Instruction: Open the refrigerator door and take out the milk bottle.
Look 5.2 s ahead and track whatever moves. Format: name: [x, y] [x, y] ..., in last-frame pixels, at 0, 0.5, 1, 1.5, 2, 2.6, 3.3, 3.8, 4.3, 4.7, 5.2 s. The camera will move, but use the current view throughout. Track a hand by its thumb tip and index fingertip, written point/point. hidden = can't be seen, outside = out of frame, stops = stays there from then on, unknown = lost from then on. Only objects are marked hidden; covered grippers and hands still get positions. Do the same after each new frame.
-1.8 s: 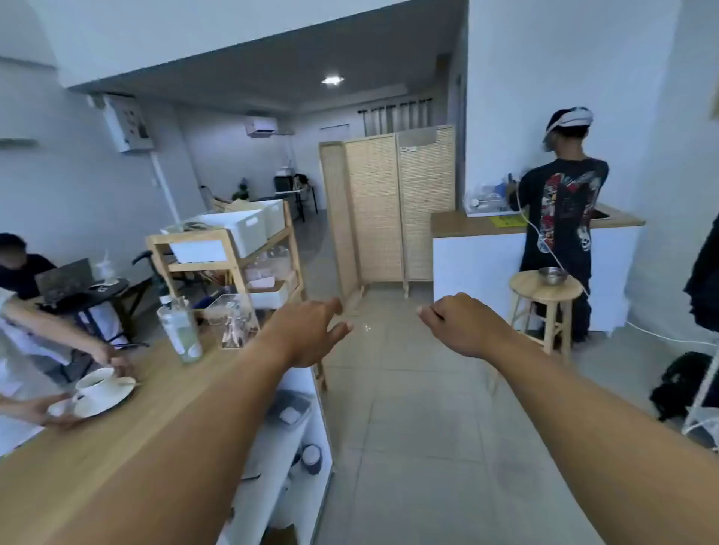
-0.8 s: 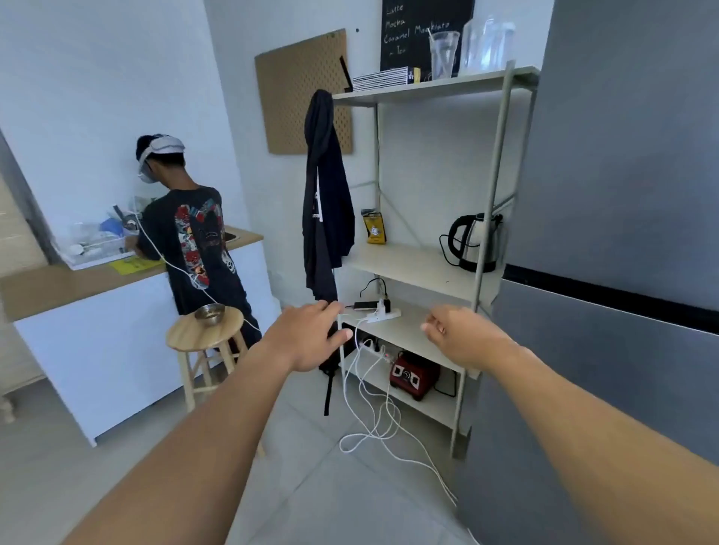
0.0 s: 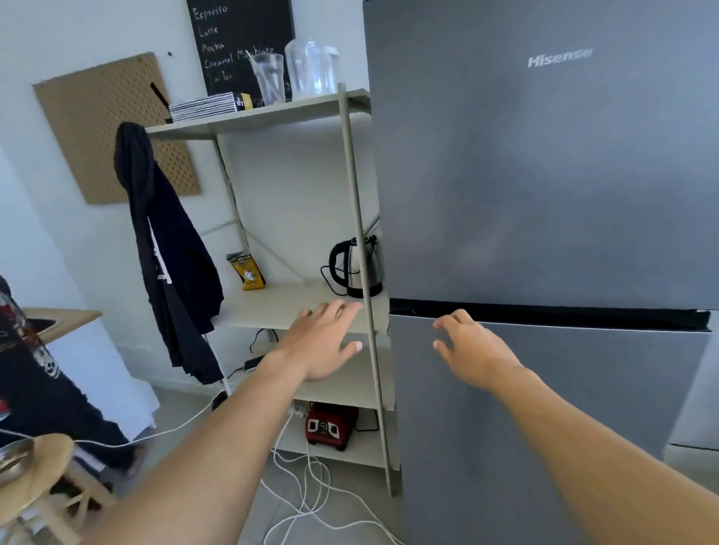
grey lower refrigerator door: [534, 433] [546, 386] [541, 398] [536, 401] [508, 441] [548, 471] outside outside outside outside outside
left hand: [362, 338]/[361, 300] [423, 279]/[443, 238] [421, 273]/[445, 237] [416, 276]/[442, 237] [425, 283]/[436, 261] [481, 398]/[493, 378] [610, 544]/outside outside outside outside outside
right hand: [436, 337]/[436, 321] [456, 322]/[452, 305] [456, 337]/[451, 315] [460, 336]/[450, 318] [461, 357]/[456, 343] [526, 386]/[549, 366] outside outside outside outside outside

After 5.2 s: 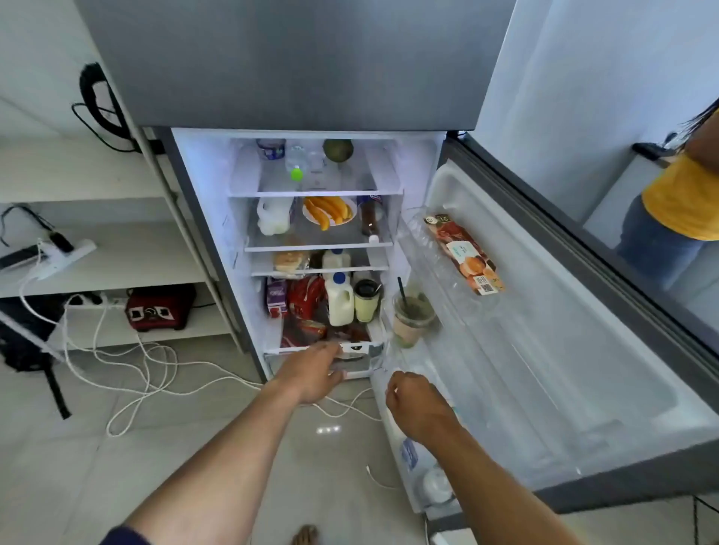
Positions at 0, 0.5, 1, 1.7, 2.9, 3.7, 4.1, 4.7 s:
grey lower refrigerator door: [528, 348] [528, 348] [528, 348] [528, 348] [528, 348] [453, 342] [379, 326] [336, 275]
plastic milk bottle: [404, 433] [404, 433] [404, 433] [394, 400] [343, 334] [370, 277] [238, 231] [30, 150]
blue bottle cap: hidden [412, 394] [412, 394] [386, 376] [374, 259] [396, 142] [240, 73] outside
left hand: [345, 370]/[341, 352] [359, 394]/[357, 379] [367, 404]/[366, 388] [355, 400]/[352, 374] [349, 330]/[364, 288] [386, 254]/[373, 223] [250, 195]/[220, 170] [26, 99]/outside
right hand: [392, 384]/[393, 389] [386, 406]/[404, 402] [390, 414]/[405, 424] [385, 395]/[391, 394] [370, 304]/[391, 301] [539, 310]/[552, 277] [397, 254]/[414, 269] [253, 210]/[268, 225]

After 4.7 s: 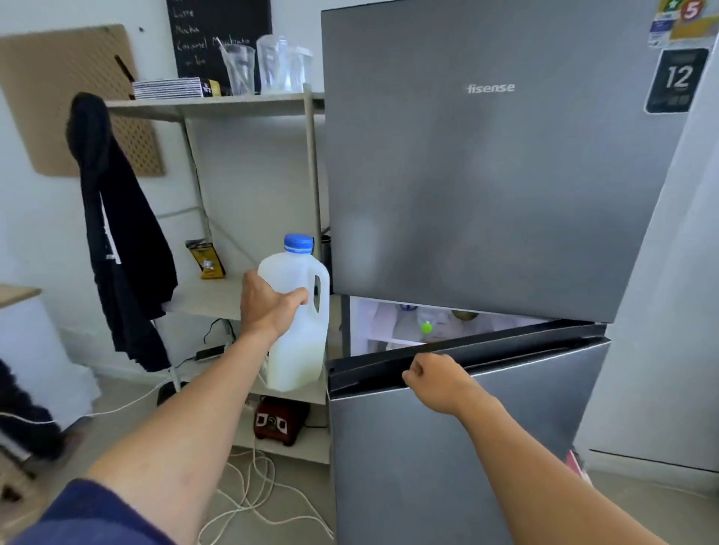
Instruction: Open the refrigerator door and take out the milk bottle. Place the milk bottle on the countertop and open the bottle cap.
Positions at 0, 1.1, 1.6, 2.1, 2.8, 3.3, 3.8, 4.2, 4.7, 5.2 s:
grey lower refrigerator door: [461, 438] [430, 395] [430, 395] [430, 395] hidden hidden hidden hidden hidden hidden
plastic milk bottle: [294, 318] [295, 324] [206, 446] outside hidden hidden hidden hidden hidden hidden
blue bottle cap: [298, 242] [298, 263] [194, 360] outside hidden hidden hidden hidden hidden hidden
left hand: [306, 295]/[276, 280] [302, 306]/[281, 294] [212, 427]/[179, 393] outside unknown
right hand: [408, 372]/[418, 386] [329, 317]/[332, 327] [230, 421]/[228, 423] outside unknown

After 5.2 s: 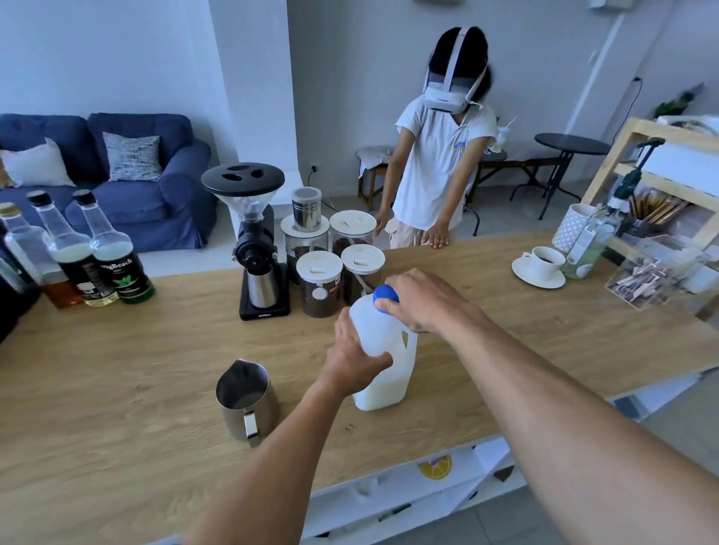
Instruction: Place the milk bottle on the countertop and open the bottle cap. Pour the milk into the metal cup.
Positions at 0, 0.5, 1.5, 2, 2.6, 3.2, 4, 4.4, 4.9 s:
plastic milk bottle: [383, 353] [382, 353] [384, 352] [382, 353] [378, 357] [347, 364] [338, 394] [322, 401] [324, 395]
blue bottle cap: [385, 297] [379, 293] [264, 324] stops
left hand: [391, 358]/[360, 313] [385, 357]/[354, 312] [388, 360]/[365, 319] [388, 360]/[365, 313] [376, 376]/[351, 340] [258, 448]/[229, 483] [227, 416]/[227, 443] [226, 410]/[224, 441] [224, 410]/[218, 443]
right hand: [377, 297]/[397, 298] [372, 293]/[399, 301] [374, 302]/[387, 295] [387, 324]/[399, 326] [394, 346]/[392, 352] [350, 326]/[364, 347] [311, 350]/[334, 364] [284, 368]/[310, 370] [274, 367]/[302, 366]

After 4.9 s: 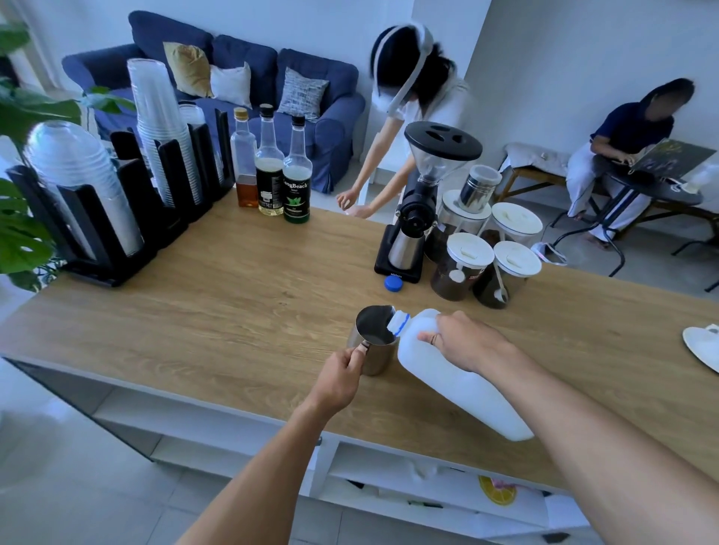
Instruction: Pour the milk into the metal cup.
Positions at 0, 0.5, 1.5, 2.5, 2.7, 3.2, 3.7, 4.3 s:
right hand: [422, 328]/[445, 338] [421, 331]/[439, 332] [419, 329]/[436, 332] [429, 327]/[429, 328] stops

